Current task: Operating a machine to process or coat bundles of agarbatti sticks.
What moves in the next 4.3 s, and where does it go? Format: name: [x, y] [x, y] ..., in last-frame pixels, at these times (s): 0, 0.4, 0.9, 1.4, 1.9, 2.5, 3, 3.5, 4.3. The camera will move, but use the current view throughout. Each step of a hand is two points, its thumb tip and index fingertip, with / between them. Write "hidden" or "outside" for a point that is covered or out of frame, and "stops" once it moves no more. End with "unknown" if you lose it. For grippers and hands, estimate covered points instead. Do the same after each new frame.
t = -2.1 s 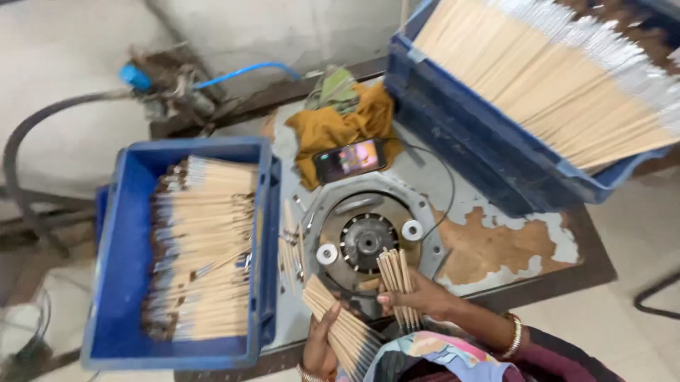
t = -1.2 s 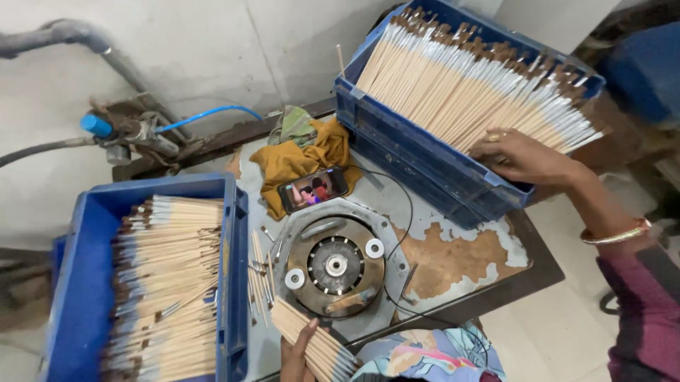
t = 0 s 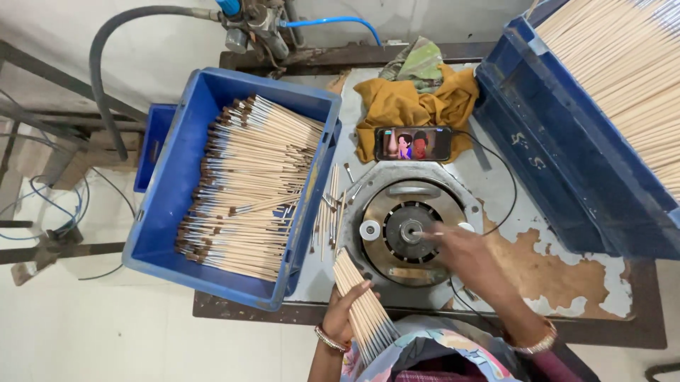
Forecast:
bundle of wooden-handled brushes: [430, 233] [429, 225] [423, 231] [404, 272] [419, 238] [437, 236] [417, 253] [421, 241] [426, 236]
left hand: [363, 284]/[363, 280] [374, 297]/[369, 282] [372, 287]/[367, 278] [384, 298]/[376, 283] [354, 283]/[353, 277] [374, 280]/[369, 273] [376, 293]/[369, 278] [368, 289]/[362, 279] [374, 285]/[369, 275]
right hand: [437, 246]/[432, 229] [412, 242]/[406, 235] [434, 241]/[425, 221] [409, 272]/[400, 257] [423, 242]/[419, 225] [445, 244]/[445, 237] [414, 253]/[412, 236] [429, 243]/[422, 224] [433, 238]/[424, 225]

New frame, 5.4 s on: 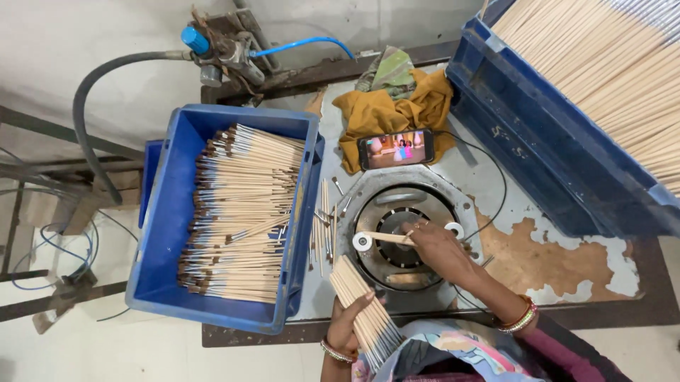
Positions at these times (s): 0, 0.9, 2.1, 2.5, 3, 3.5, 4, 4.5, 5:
bundle of wooden-handled brushes: [409, 241] [409, 254] [415, 265] [433, 256] [412, 251] [421, 246] [398, 297] [415, 248] [430, 262]
left hand: [367, 300]/[365, 293] [375, 308]/[372, 299] [391, 316]/[384, 292] [368, 293]/[362, 288] [374, 301]/[375, 293] [374, 298]/[374, 290] [386, 309]/[380, 294] [362, 299]/[365, 292] [384, 303]/[379, 292]
right hand: [419, 247]/[405, 230] [416, 253]/[404, 238] [416, 275]/[408, 258] [438, 256]/[425, 240] [417, 254]/[407, 235] [427, 247]/[414, 229] [399, 296]/[388, 274] [419, 247]/[408, 228] [420, 282]/[418, 271]

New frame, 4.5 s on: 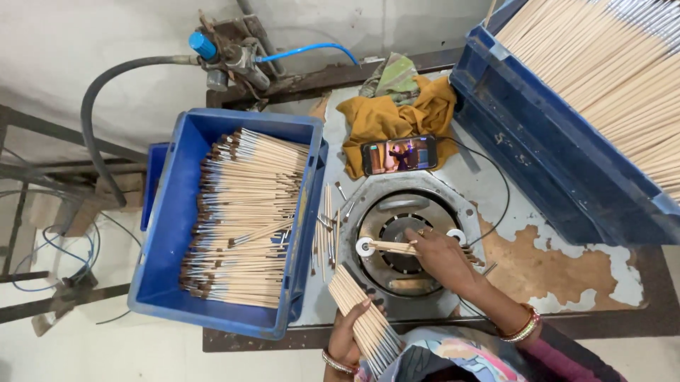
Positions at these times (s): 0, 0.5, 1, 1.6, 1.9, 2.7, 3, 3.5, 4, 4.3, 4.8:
bundle of wooden-handled brushes: [363, 320] [368, 310] [367, 317] [365, 318] [365, 321] [366, 320] [370, 315] [363, 316] [368, 315] [364, 319] [365, 306]
bundle of wooden-handled brushes: [416, 250] [431, 264] [413, 252] [418, 254] [412, 261] [415, 252] [414, 285] [418, 250] [435, 248] [416, 257] [434, 248]
left hand: [362, 301]/[365, 294] [384, 305]/[379, 294] [372, 305]/[373, 299] [372, 303]/[367, 295] [379, 310]/[375, 302] [375, 307]/[374, 302] [391, 314]/[388, 293] [365, 301]/[368, 296] [373, 292]/[370, 286] [369, 307]/[369, 299] [377, 295]/[373, 286]
right hand: [420, 250]/[410, 231] [421, 284]/[418, 273] [418, 255]/[405, 234] [426, 256]/[415, 240] [413, 262]/[404, 246] [417, 255]/[407, 235] [414, 302]/[405, 289] [416, 253]/[410, 240] [436, 255]/[427, 238] [418, 255]/[410, 239] [439, 261]/[427, 242]

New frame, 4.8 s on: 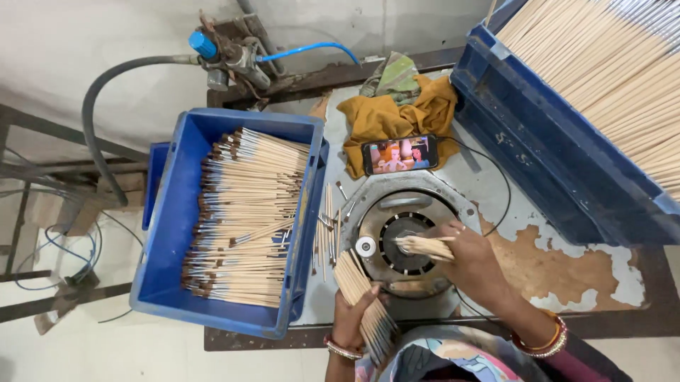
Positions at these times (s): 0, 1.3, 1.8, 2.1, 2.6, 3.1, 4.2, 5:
bundle of wooden-handled brushes: [365, 306] [369, 318] [371, 316] [371, 315] [372, 313] [372, 314] [375, 307] [381, 308]
bundle of wooden-handled brushes: [433, 247] [412, 259] [427, 251] [421, 252] [433, 251] [403, 280] [420, 263] [420, 265]
left hand: [377, 295]/[373, 286] [377, 302]/[377, 298] [370, 298]/[373, 292] [378, 304]/[377, 298] [381, 298]/[379, 290] [389, 310]/[383, 299] [389, 301]/[385, 290] [400, 308]/[389, 289]
right hand: [438, 260]/[426, 241] [418, 261]/[405, 237] [426, 251]/[413, 233] [419, 255]/[410, 236] [434, 248]/[422, 227] [402, 288]/[401, 260] [403, 276]/[410, 272] [400, 269]/[405, 271]

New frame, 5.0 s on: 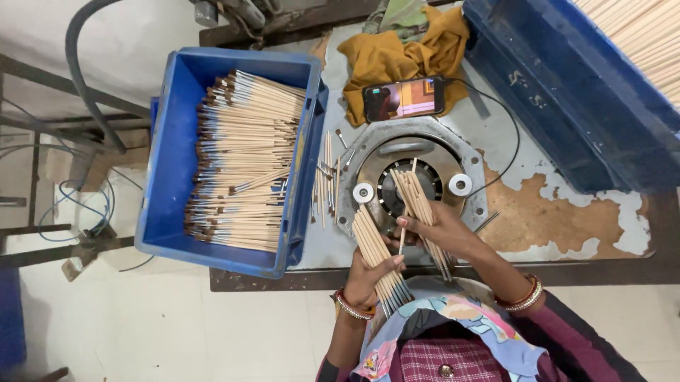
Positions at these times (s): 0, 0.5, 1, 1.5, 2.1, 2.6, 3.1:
bundle of wooden-handled brushes: [379, 260] [374, 259] [365, 256] [355, 271] [307, 256] [201, 171] [221, 231]
bundle of wooden-handled brushes: [421, 218] [432, 245] [612, 87] outside hidden hidden hidden
left hand: [398, 260]/[388, 242] [383, 254]/[372, 233] [377, 246]/[374, 240] [362, 255]/[362, 249] [321, 248]/[310, 228] [220, 184]/[201, 172] [247, 211]/[252, 197]
right hand: [399, 221]/[405, 224] [418, 251]/[412, 235] [579, 88]/[568, 69] outside [625, 54]/[642, 7] unknown

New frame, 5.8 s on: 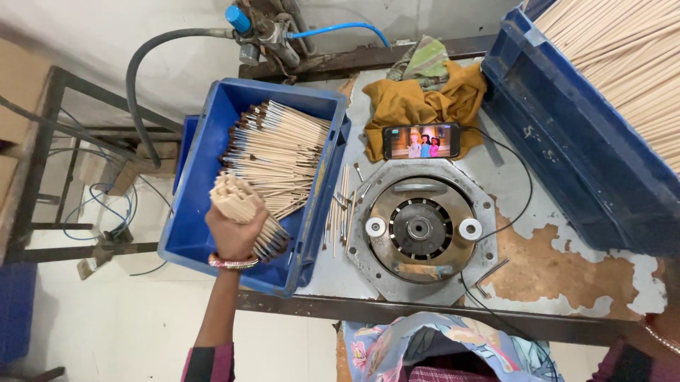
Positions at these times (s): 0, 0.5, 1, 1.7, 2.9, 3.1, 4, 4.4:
bundle of wooden-handled brushes: [248, 215] [254, 243] [280, 217] [386, 304] [376, 316] [376, 308] [377, 299] [371, 310]
small bunch of wooden-handled brushes: hidden hidden hidden hidden [435, 238] [436, 235] [403, 269] [428, 238]
left hand: [266, 208]/[246, 192] [267, 234]/[256, 226] [265, 196]/[265, 188] [395, 286]/[391, 262] [380, 294]/[373, 277] [390, 293]/[377, 267] [389, 291]/[380, 267] [370, 286]/[368, 277]

